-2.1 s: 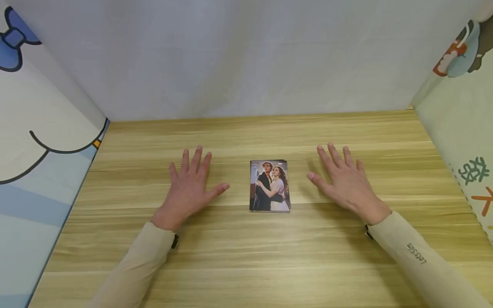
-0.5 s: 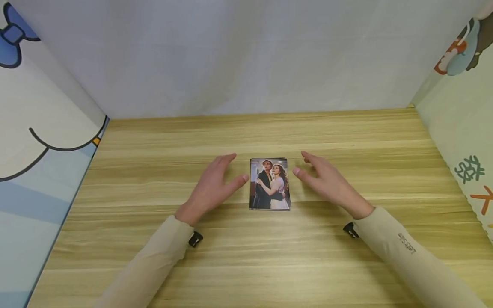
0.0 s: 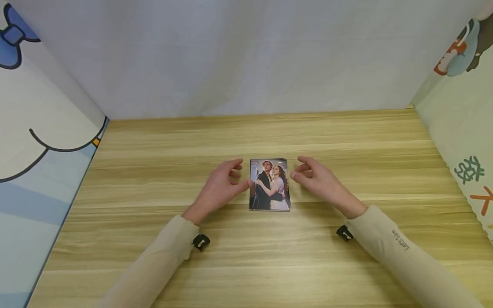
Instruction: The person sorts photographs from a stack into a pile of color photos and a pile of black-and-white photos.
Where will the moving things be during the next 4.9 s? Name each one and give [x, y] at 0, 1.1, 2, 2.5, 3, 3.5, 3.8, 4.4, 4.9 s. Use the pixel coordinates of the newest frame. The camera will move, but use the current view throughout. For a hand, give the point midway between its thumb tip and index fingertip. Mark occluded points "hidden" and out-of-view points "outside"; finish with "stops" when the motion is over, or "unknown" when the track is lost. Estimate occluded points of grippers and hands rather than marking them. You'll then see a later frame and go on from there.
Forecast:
color photo of an embracing couple: [270, 185] [270, 184] [268, 183] [268, 179] [276, 174] [285, 171] [292, 171] [304, 171] [316, 175]
left hand: [244, 170] [247, 178] [248, 178] [247, 173] [253, 171] [262, 169] [267, 169] [279, 168] [290, 171]
right hand: [289, 165] [285, 175] [283, 173] [283, 170] [290, 167] [298, 165] [304, 165] [316, 165] [328, 168]

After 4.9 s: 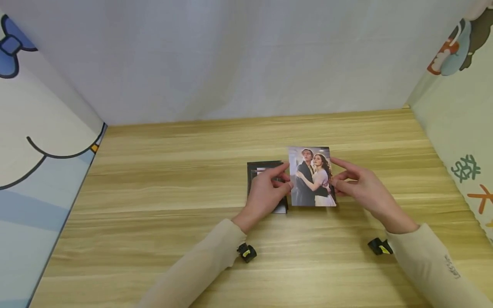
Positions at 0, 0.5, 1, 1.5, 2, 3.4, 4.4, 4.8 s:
color photo of an embracing couple: [311, 176] [319, 178] [322, 179] stops
left hand: [285, 173] [292, 175] [296, 175] [299, 176] [300, 178] [303, 181] [279, 171] [261, 172]
right hand: [323, 170] [330, 172] [332, 172] [334, 173] [334, 173] [334, 174] [314, 168] [304, 171]

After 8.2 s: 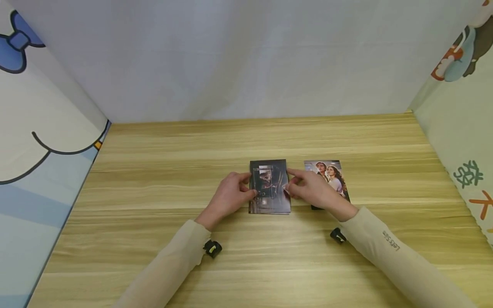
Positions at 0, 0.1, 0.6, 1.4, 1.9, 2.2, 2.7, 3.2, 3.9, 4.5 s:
dark photo of a vintage car: [270, 187] [270, 186] [270, 183] [274, 181] [280, 181] [282, 178] [293, 182] [300, 181] [311, 181] [321, 181]
left hand: [250, 181] [249, 181] [249, 179] [249, 178] [255, 178] [258, 175] [268, 179] [274, 178] [285, 177] [294, 176]
right hand: [283, 176] [284, 175] [285, 173] [288, 172] [294, 173] [297, 171] [308, 175] [315, 174] [325, 174] [333, 174]

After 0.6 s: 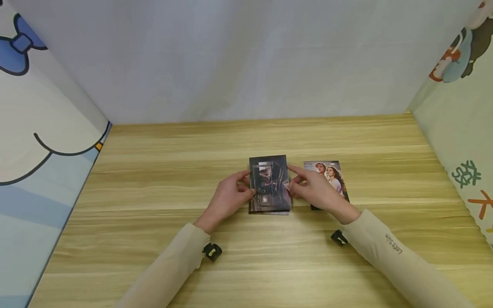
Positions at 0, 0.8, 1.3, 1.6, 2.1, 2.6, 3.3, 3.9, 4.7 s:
dark photo of a vintage car: [270, 183] [273, 182] [279, 181] [282, 178] [293, 182] [300, 181] [311, 181] [320, 181] [326, 181]
left hand: [249, 179] [249, 179] [254, 179] [258, 175] [268, 179] [274, 178] [284, 177] [294, 176] [299, 177]
right hand: [285, 173] [288, 173] [294, 173] [296, 171] [307, 176] [314, 175] [325, 174] [333, 174] [338, 173]

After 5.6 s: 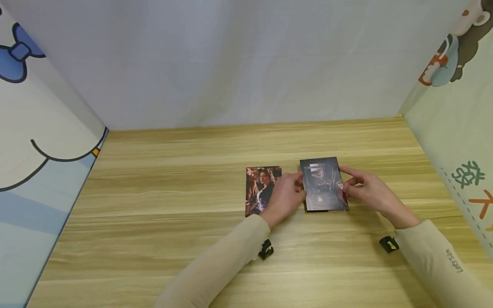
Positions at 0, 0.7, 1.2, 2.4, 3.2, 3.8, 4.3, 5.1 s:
dark photo of a vintage car: [323, 184] [323, 185] [323, 185] [325, 191] [337, 198] stops
left hand: [297, 181] [297, 182] [296, 182] [299, 187] [311, 193] [295, 187] [259, 190] [254, 201]
right hand: [334, 176] [333, 177] [332, 178] [333, 182] [343, 186] [330, 183] [310, 188] [288, 195]

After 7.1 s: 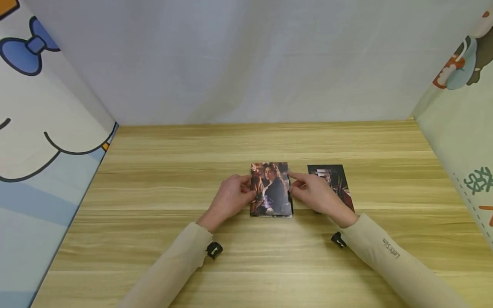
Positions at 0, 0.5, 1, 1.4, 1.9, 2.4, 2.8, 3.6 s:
warm-toned color portrait photo of a woman: [270, 188] [273, 185] [277, 181] [284, 182] [294, 181] [304, 180] [311, 180] [326, 181]
left hand: [250, 183] [249, 180] [252, 178] [258, 178] [269, 177] [278, 176] [285, 176] [298, 176]
right hand: [284, 178] [287, 177] [292, 174] [299, 174] [308, 174] [318, 174] [324, 174] [338, 174]

